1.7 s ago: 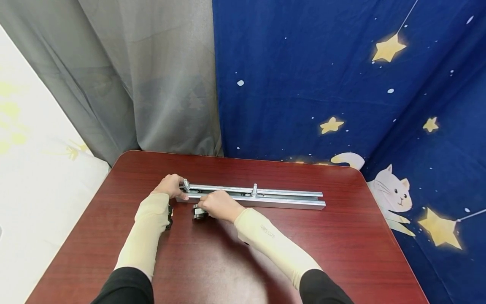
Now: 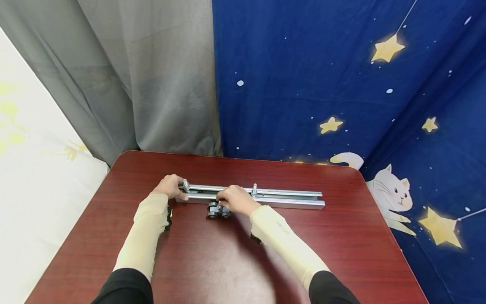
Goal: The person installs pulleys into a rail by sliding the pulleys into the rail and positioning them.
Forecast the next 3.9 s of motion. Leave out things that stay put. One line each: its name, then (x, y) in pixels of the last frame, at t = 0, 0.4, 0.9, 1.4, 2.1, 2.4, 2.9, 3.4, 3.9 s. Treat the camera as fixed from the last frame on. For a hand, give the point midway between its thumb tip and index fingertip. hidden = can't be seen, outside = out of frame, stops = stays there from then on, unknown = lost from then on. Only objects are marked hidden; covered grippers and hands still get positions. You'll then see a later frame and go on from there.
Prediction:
four-wheel metal pulley with bolt: (219, 210) (232, 213) (250, 216) (273, 218) (305, 219) (317, 220) (330, 220) (339, 219) (340, 213)
right hand: (214, 203) (228, 205) (248, 210) (272, 211) (306, 212) (320, 214) (336, 215) (346, 213) (347, 207)

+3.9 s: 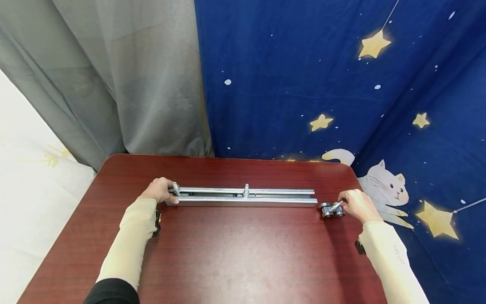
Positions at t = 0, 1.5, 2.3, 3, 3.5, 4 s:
four-wheel metal pulley with bolt: (332, 210) (322, 197) (314, 198) (308, 198) (304, 197) (303, 197)
right hand: (339, 204) (326, 190) (317, 191) (312, 191) (308, 190) (307, 191)

